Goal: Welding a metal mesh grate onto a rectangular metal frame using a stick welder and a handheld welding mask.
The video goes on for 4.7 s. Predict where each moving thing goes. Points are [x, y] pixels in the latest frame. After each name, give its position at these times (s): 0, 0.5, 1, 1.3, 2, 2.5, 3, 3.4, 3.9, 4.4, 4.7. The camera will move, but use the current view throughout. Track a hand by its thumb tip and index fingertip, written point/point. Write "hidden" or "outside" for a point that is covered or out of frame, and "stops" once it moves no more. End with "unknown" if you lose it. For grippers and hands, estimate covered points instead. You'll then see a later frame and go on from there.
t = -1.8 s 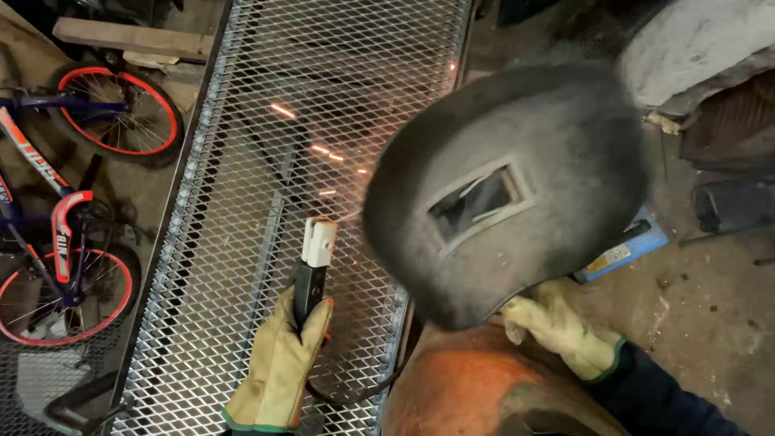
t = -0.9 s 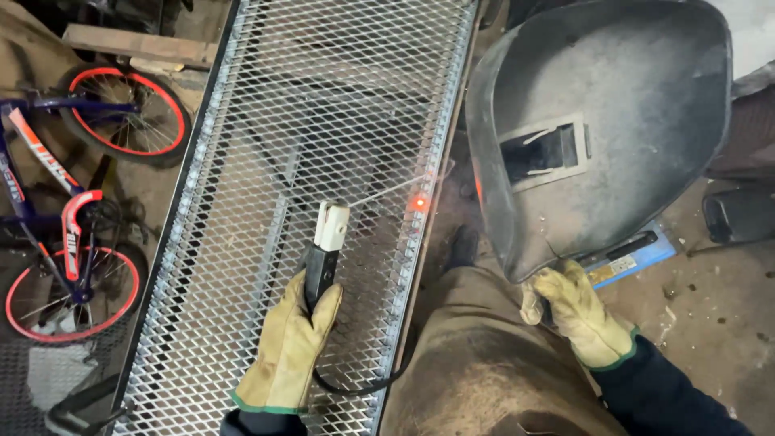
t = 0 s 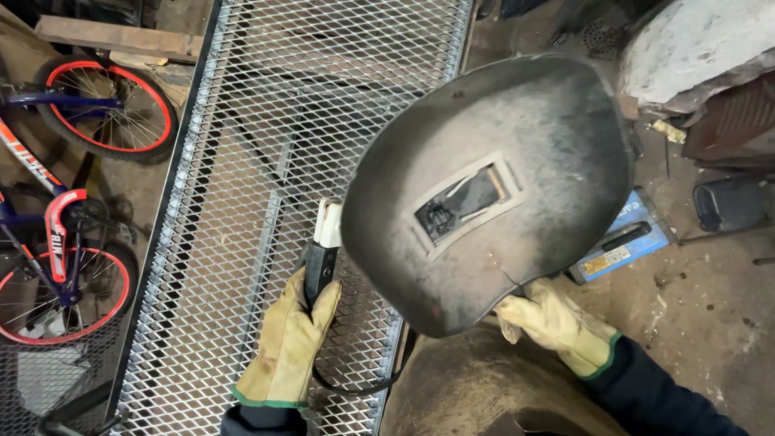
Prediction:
handheld black welding mask: [487, 194] [481, 199] [480, 201] [481, 201] [618, 124] [599, 127] [562, 146] [478, 187] [477, 185] [480, 187] [484, 186]
black and white electrode holder with welding rod: [321, 254] [323, 248] [323, 246] [324, 245] [318, 247] [331, 233] [336, 230] [327, 240] [327, 236] stops
left hand: [295, 280]/[317, 265] [304, 273]/[324, 261] [309, 274]/[324, 258] [315, 274]/[325, 255] [301, 275]/[316, 261] [342, 267]/[323, 246] [348, 266]/[326, 244] [332, 261]/[333, 240] [354, 257]/[333, 235] [337, 259]/[338, 238] [353, 260]/[333, 239]
right hand: [500, 305]/[495, 311] [506, 309]/[498, 300] [503, 313]/[485, 311] [500, 310]/[490, 315] [548, 263]/[532, 278] [539, 278]/[522, 284] [515, 280]/[515, 297] [494, 299]/[486, 303] [494, 301]/[499, 314] [495, 302]/[490, 305] [494, 304]/[491, 310]

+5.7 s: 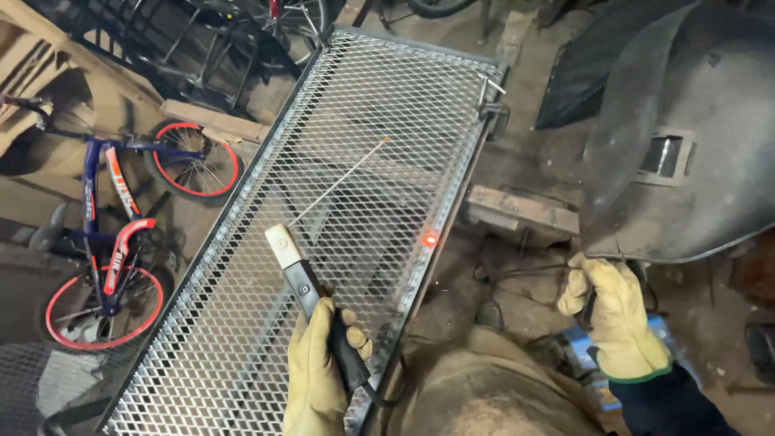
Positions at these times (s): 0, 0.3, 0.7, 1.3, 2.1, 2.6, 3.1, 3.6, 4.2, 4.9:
handheld black welding mask: [684, 139] [661, 127] [651, 149] [614, 181] [630, 203] [594, 212] [495, 269] [494, 263] [495, 260] [655, 174]
black and white electrode holder with welding rod: [303, 285] [297, 299] [301, 274] [331, 276] [361, 279] [362, 268] [359, 266] [360, 262] [362, 256] [361, 253]
left hand: [320, 303]/[329, 296] [319, 320]/[329, 304] [324, 302]/[327, 302] [321, 312]/[326, 295] [337, 303]/[351, 290] [333, 290]/[352, 280] [339, 287]/[357, 276] [354, 296]/[360, 276] [369, 298]/[361, 269] [357, 288]/[353, 266]
right hand: [590, 258]/[577, 264] [581, 255]/[568, 260] [566, 274]/[555, 279] [540, 300]/[535, 317] [552, 327]/[544, 343] [545, 334]/[534, 342] [505, 345]/[501, 349] [505, 339]/[501, 343] [505, 336]/[503, 340] [584, 331]/[552, 322]

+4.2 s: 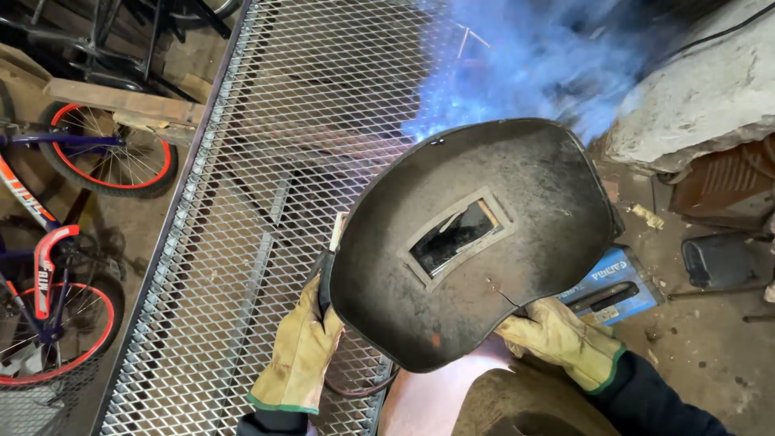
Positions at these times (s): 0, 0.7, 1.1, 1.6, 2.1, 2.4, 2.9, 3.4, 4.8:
handheld black welding mask: [470, 241] [624, 123] [611, 141] [604, 155] [491, 219] [487, 226] [486, 228] [486, 229] [598, 132]
black and white electrode holder with welding rod: [327, 260] [325, 257] [332, 252] [343, 251] [342, 250] [342, 254] [342, 254] [342, 258] [304, 267]
left hand: [343, 306]/[328, 274] [328, 298]/[319, 272] [327, 289]/[323, 271] [316, 284]/[335, 269] [323, 282]/[343, 266] [327, 284]/[346, 270] [352, 290]/[350, 266] [333, 282]/[347, 267] [323, 307]/[314, 300]
right hand: [492, 321]/[489, 323] [566, 296]/[532, 289] [546, 286]/[539, 297] [552, 308]/[538, 311] [511, 322]/[506, 327] [505, 323]/[500, 323] [506, 329]/[503, 332] [506, 326]/[497, 324] [538, 276]/[529, 294]

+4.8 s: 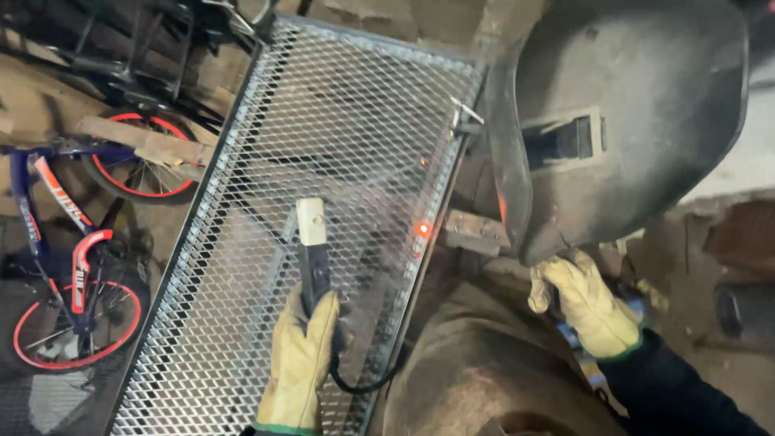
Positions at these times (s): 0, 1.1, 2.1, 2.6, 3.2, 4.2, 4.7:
handheld black welding mask: [612, 125] [636, 132] [591, 155] [471, 227] [477, 220] [636, 132] [677, 136]
black and white electrode holder with welding rod: [315, 256] [335, 238] [351, 232] hidden hidden [343, 221] [345, 218]
left hand: [333, 295]/[324, 289] [337, 285]/[324, 261] [325, 262]/[341, 249] [335, 270]/[337, 249] [340, 303]/[341, 286] [339, 258]/[337, 239] [351, 261]/[340, 238]
right hand: [547, 269]/[538, 288] [551, 285]/[546, 293] [534, 292]/[532, 304] [500, 307]/[497, 313] [498, 303]/[494, 303] [555, 271]/[546, 289] [575, 263]/[563, 290]

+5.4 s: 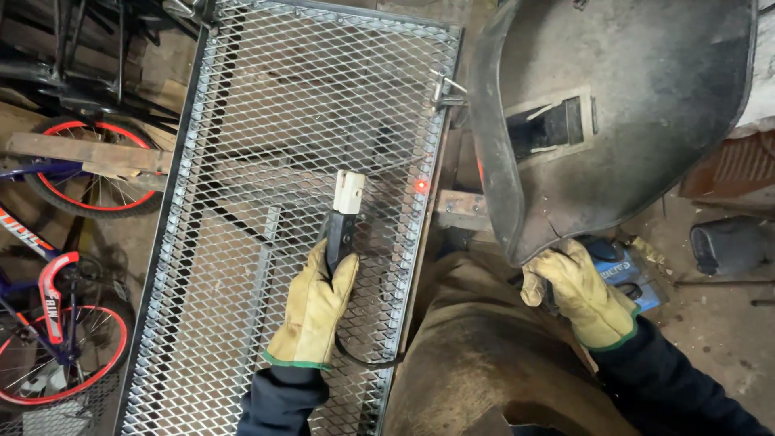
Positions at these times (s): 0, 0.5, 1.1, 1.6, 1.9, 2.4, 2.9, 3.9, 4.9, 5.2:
handheld black welding mask: [605, 121] [502, 161] [470, 191] [467, 189] [468, 187] [501, 161] [677, 99] [627, 123] [481, 196] [486, 192]
black and white electrode holder with welding rod: [343, 219] [345, 217] hidden hidden hidden [345, 209] [324, 215] [334, 228] [329, 231] [328, 231]
left hand: [336, 256]/[335, 236] [341, 254]/[343, 237] [322, 252]/[342, 239] [324, 254]/[341, 242] [321, 251]/[340, 241] [349, 248]/[337, 225] [339, 256]/[322, 238] [345, 271]/[326, 245] [326, 262]/[339, 243] [348, 263]/[343, 236]
right hand: [541, 266]/[533, 280] [506, 283]/[500, 287] [491, 289]/[485, 282] [493, 287]/[486, 284] [495, 287]/[489, 287] [510, 277]/[506, 286] [570, 245]/[564, 266] [545, 267]/[533, 275] [501, 305]/[495, 309] [500, 301]/[496, 299]

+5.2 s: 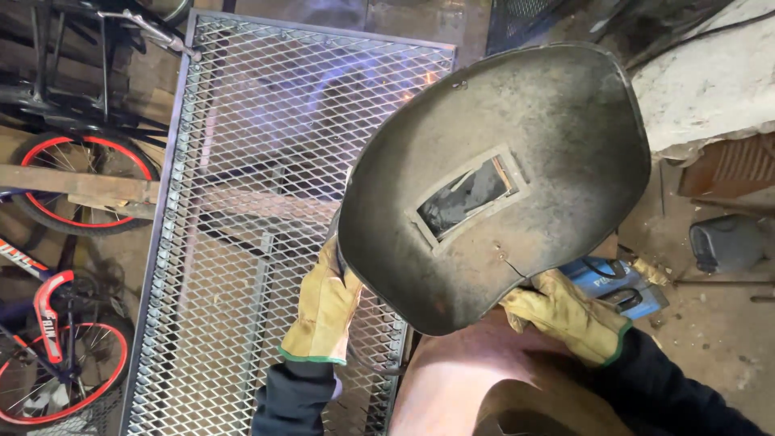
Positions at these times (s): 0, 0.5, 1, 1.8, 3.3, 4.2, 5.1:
handheld black welding mask: [493, 188] [489, 184] [488, 182] [666, 84] [626, 98] [656, 131] [673, 122]
black and white electrode holder with welding rod: [334, 226] [332, 228] [332, 229] [251, 251] [269, 240] [338, 244] [329, 240]
left hand: [354, 258]/[349, 231] [351, 253]/[348, 232] [349, 255]/[350, 232] [282, 268]/[291, 263] [294, 286]/[293, 279] [338, 294]/[322, 263] [329, 288]/[317, 258]
right hand: [506, 298]/[502, 296] [503, 293]/[502, 293] [503, 290]/[499, 288] [570, 248]/[556, 258] [544, 255]/[538, 265] [554, 292]/[549, 306] [591, 275]/[553, 293]

